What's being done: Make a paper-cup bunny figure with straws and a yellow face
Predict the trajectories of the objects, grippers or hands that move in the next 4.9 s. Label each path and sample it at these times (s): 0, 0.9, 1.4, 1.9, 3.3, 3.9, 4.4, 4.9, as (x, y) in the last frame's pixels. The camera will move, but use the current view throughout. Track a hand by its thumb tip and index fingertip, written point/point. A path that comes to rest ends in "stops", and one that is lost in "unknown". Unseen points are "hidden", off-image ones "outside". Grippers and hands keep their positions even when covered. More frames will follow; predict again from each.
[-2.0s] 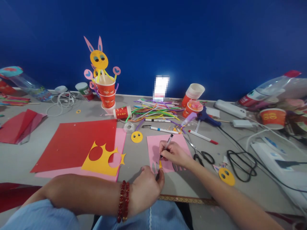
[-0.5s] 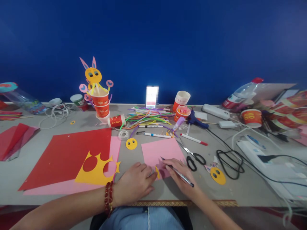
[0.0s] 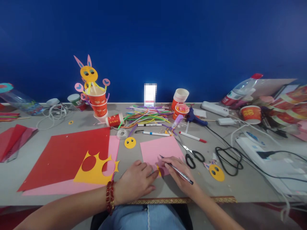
black pen: (177, 170) (170, 174) (168, 175) (168, 175) (169, 174) (170, 174) (169, 174) (178, 172)
right hand: (167, 166)/(161, 163) (163, 169)/(155, 164) (163, 172)/(154, 165) (163, 172)/(155, 166) (164, 174)/(156, 165) (163, 173)/(156, 165) (164, 174)/(156, 165) (170, 167)/(166, 167)

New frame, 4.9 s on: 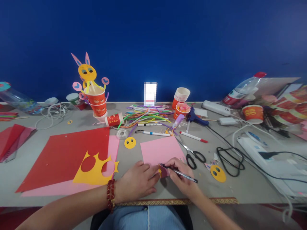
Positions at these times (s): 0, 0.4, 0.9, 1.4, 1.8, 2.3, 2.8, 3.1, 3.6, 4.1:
black pen: (179, 173) (179, 173) (179, 173) (180, 180) (180, 188) (180, 196) (179, 186) (181, 188) (180, 203) (180, 191)
left hand: (156, 192)/(160, 174) (155, 194)/(161, 174) (156, 194)/(160, 174) (156, 194)/(160, 174) (157, 195)/(161, 174) (157, 193)/(160, 174) (156, 187)/(159, 176) (157, 177)/(161, 175) (156, 170)/(160, 174) (157, 170)/(161, 174)
right hand: (170, 168)/(166, 168) (170, 168)/(167, 170) (169, 169)/(166, 170) (169, 173)/(167, 175) (171, 179)/(167, 180) (171, 185)/(168, 188) (170, 176)/(165, 167) (172, 178)/(167, 169) (171, 190)/(167, 190) (167, 181)/(162, 182)

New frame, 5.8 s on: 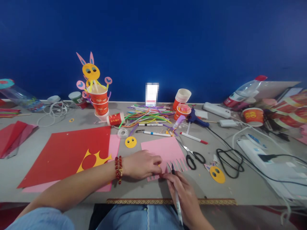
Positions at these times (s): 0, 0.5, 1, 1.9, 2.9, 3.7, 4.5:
black pen: (177, 194) (184, 194) (173, 160) (166, 158) (165, 158) (166, 154) (167, 151)
left hand: (157, 174)/(159, 173) (157, 176)/(162, 174) (151, 188)/(161, 174) (154, 190)/(161, 176) stops
right hand: (169, 181)/(162, 177) (173, 178)/(166, 175) (162, 161)/(163, 168) (158, 162)/(161, 171) (158, 161)/(161, 170) (158, 157)/(161, 165) (159, 154)/(162, 161)

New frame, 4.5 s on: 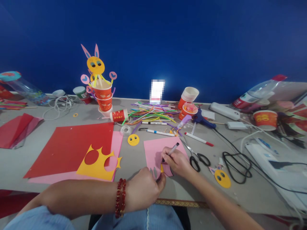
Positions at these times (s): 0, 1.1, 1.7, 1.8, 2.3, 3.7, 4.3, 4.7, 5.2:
black pen: (171, 151) (178, 153) (184, 166) (184, 168) (185, 169) (153, 124) (150, 124) (148, 126) (147, 126)
small yellow paper cutout: (162, 169) (162, 169) (150, 145) (149, 142) (148, 134) stops
left hand: (155, 189)/(163, 175) (154, 188)/(163, 174) (141, 157)/(151, 150) (140, 152)/(149, 146) (141, 141)/(148, 135) (146, 160)/(149, 158) (146, 159)/(148, 158) (139, 135)/(138, 137) (142, 128)/(141, 130)
right hand: (162, 154)/(165, 161) (168, 152)/(166, 158) (171, 160)/(165, 152) (171, 161)/(165, 153) (170, 160)/(164, 154) (157, 126)/(148, 124) (155, 128)/(146, 128) (156, 128)/(151, 125) (150, 130)/(148, 127)

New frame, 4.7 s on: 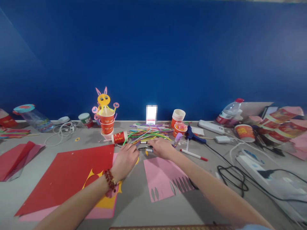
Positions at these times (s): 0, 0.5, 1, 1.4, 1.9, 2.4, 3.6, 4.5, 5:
small pink paper sheet with cutouts: (165, 177) (165, 177) (165, 177) (165, 177) (165, 177) (164, 176) (164, 178) (162, 167) (161, 167)
white marker with blue tip: (151, 150) (151, 150) (151, 150) (151, 150) (151, 150) (151, 150) (151, 150) (158, 148) (171, 178)
left hand: (139, 154)/(138, 157) (141, 148)/(140, 150) (143, 149)/(143, 150) (143, 149)/(143, 150) (139, 149)/(140, 150) (148, 182)/(145, 186) (150, 185)/(152, 184) (151, 192)/(153, 170) (156, 179)/(152, 181)
right hand: (154, 147)/(149, 144) (149, 149)/(146, 147) (153, 147)/(148, 146) (153, 148)/(148, 148) (158, 153)/(152, 151) (171, 197)/(163, 186) (192, 175)/(191, 172) (163, 151)/(161, 151) (160, 173)/(164, 181)

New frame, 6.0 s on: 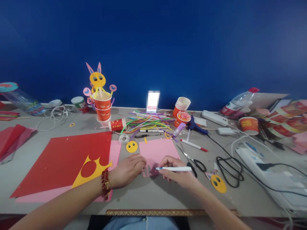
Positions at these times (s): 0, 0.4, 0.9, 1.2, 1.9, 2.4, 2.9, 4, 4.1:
white marker with blue tip: (174, 169) (169, 170) stops
left hand: (143, 168)/(147, 169) (145, 180)/(146, 180) stops
right hand: (159, 169)/(161, 169) (159, 168)/(159, 171) (160, 169)/(160, 173) (159, 169)/(159, 173) (159, 170)/(159, 174) (160, 172)/(161, 176) (160, 172)/(161, 175) (159, 168)/(159, 172) (159, 168)/(159, 172)

